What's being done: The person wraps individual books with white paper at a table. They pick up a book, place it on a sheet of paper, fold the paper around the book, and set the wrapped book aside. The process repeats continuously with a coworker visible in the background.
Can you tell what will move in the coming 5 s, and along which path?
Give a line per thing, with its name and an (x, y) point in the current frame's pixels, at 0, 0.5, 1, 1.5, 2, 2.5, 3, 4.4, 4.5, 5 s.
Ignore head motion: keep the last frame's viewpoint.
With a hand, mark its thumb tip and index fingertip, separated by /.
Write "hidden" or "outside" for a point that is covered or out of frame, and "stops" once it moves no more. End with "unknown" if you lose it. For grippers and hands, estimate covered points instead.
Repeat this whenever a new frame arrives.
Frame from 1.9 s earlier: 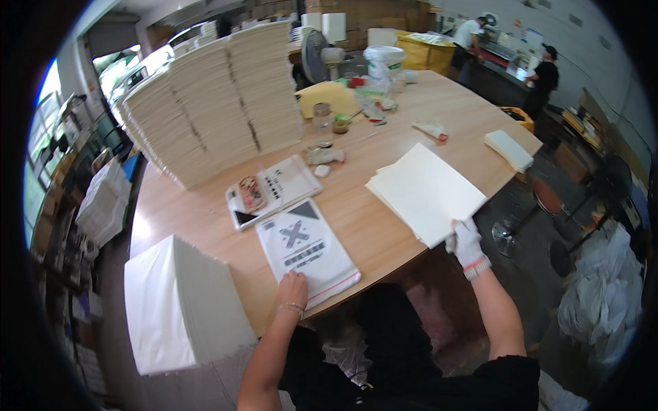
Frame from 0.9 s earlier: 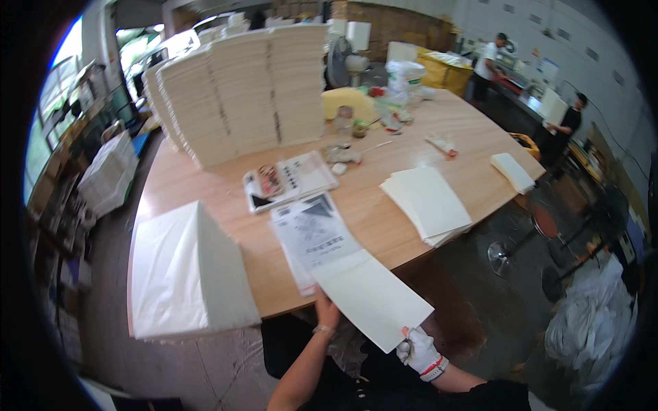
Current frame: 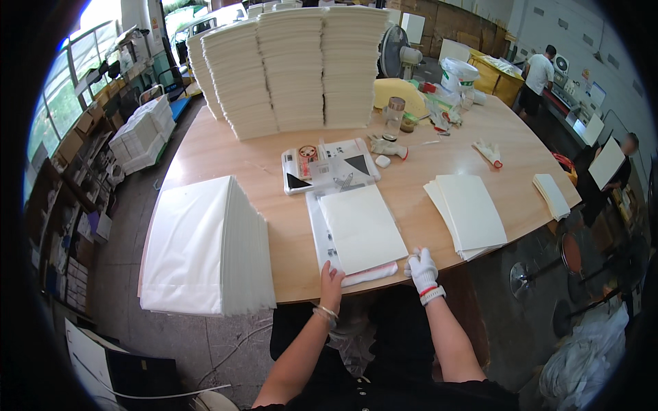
cream paper sheets: (363, 228) (377, 269) (384, 275) (379, 287) (366, 258) (365, 259) (361, 263) (183, 243) stops
printed clear plastic bag: (357, 214) (370, 248) (373, 253) (372, 266) (367, 263) (366, 266) (361, 263) (183, 243) stops
left hand: (341, 273)/(332, 263) (346, 307)/(347, 300) (354, 295)/(360, 297) (379, 313)/(378, 306) (346, 315)/(353, 314) (335, 322)/(342, 322) (335, 319)/(331, 316) (129, 304)/(118, 286) (129, 333)/(119, 320) (334, 286)/(337, 272)
right hand: (411, 257)/(411, 256) (431, 296)/(420, 297) (403, 309)/(400, 305) (399, 324)/(395, 318) (371, 316)/(371, 315) (483, 288)/(480, 291) (408, 301)/(406, 300) (342, 276)/(330, 281) (423, 266)/(419, 274) (499, 240)/(498, 240)

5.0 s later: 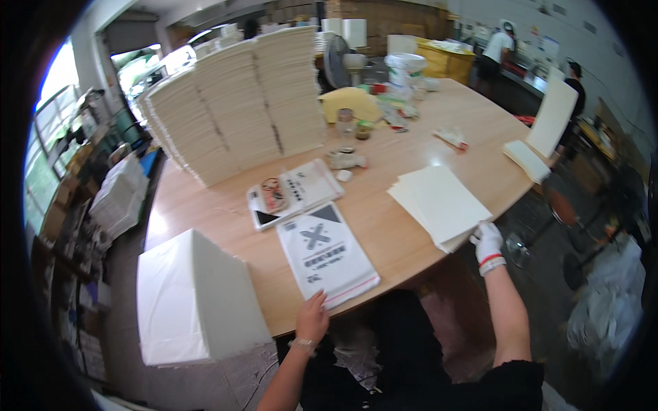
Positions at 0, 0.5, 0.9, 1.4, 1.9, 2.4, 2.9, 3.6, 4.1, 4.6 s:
cream paper sheets: (443, 202) (421, 267) (383, 303) (389, 310) (350, 266) (348, 269) (346, 275) (345, 280) (162, 283) (173, 299)
printed clear plastic bag: (326, 255) (326, 254) (328, 252) (338, 256) (353, 273) (351, 275) (349, 282) (345, 280) (161, 283) (173, 299)
left hand: (324, 308)/(324, 295) (320, 280)/(321, 278) (317, 284)/(317, 285) (368, 300)/(364, 290) (379, 317)/(380, 314) (342, 331)/(353, 329) (327, 341)/(322, 328) (323, 319)/(325, 320) (144, 344)/(138, 325) (148, 386)/(136, 377)
right hand: (481, 222)/(480, 222) (473, 266)/(467, 253) (434, 310)/(429, 303) (434, 329)/(429, 326) (394, 297)/(389, 293) (345, 336)/(348, 331) (426, 311)/(425, 305) (389, 299)/(391, 295) (236, 320)/(223, 312) (406, 277)/(400, 281)

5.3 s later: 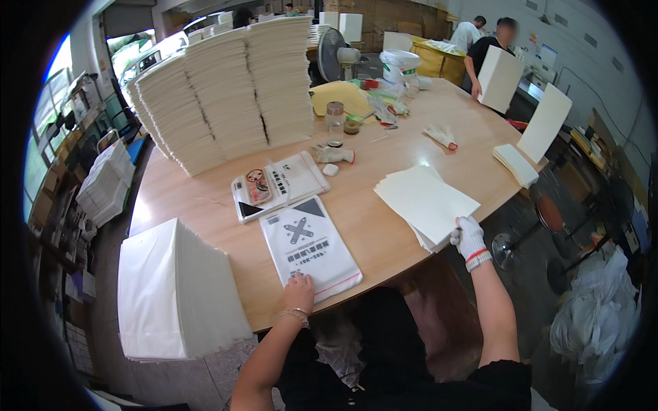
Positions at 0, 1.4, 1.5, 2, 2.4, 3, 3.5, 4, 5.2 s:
cream paper sheets: (432, 202) (367, 306) (370, 309) (369, 317) (335, 269) (334, 272) (330, 273) (333, 277) (151, 296)
printed clear plastic bag: (309, 249) (305, 249) (307, 249) (339, 266) (338, 276) (337, 280) (332, 278) (333, 277) (151, 296)
left hand: (306, 287)/(306, 277) (303, 279)/(305, 279) (309, 290)/(302, 281) (367, 313)/(364, 307) (341, 325)/(342, 319) (315, 332)/(323, 331) (315, 335)/(315, 330) (306, 317)/(309, 320) (130, 376)/(119, 367)
right hand: (458, 218)/(459, 219) (409, 327)/(403, 318) (413, 331)/(407, 324) (393, 350)/(387, 345) (361, 317)/(356, 318) (434, 292)/(435, 288) (381, 306)/(380, 304) (375, 294)/(377, 290) (401, 267)/(393, 272)

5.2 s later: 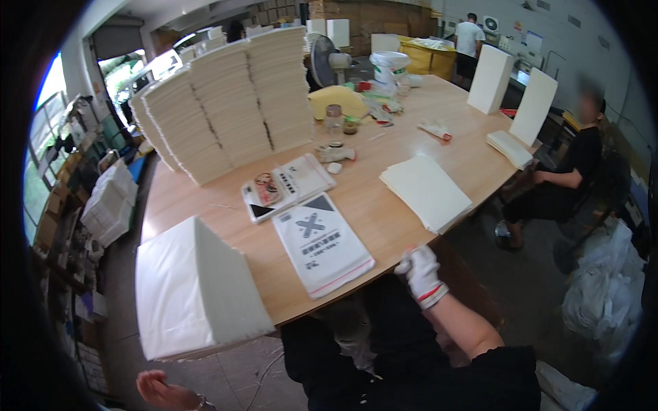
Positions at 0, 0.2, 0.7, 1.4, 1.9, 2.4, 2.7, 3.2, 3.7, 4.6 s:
cream paper sheets: (430, 192) (430, 192) (427, 193) (425, 182) (410, 236) (377, 291) (377, 282) (385, 303) (336, 263) (338, 264)
printed clear plastic bag: (322, 244) (322, 244) (322, 244) (322, 244) (322, 244) (315, 242) (315, 240) (334, 252) (334, 263) (341, 269)
left hand: (149, 378)/(137, 370) (227, 369)/(220, 363) (291, 340)/(294, 336) (329, 295)/(329, 289) (320, 269)/(319, 266) (311, 268)/(309, 262) (314, 273)/(316, 273) (378, 299)/(374, 291) (365, 319)/(359, 309) (325, 327)/(317, 316)
right hand: (408, 249)/(402, 254) (447, 226)/(445, 233) (449, 220)/(446, 228) (442, 214)/(441, 220) (440, 269)/(435, 265) (423, 305)/(418, 305) (420, 305)/(417, 305) (411, 335)/(407, 337) (365, 302)/(358, 304) (420, 294)/(417, 286)

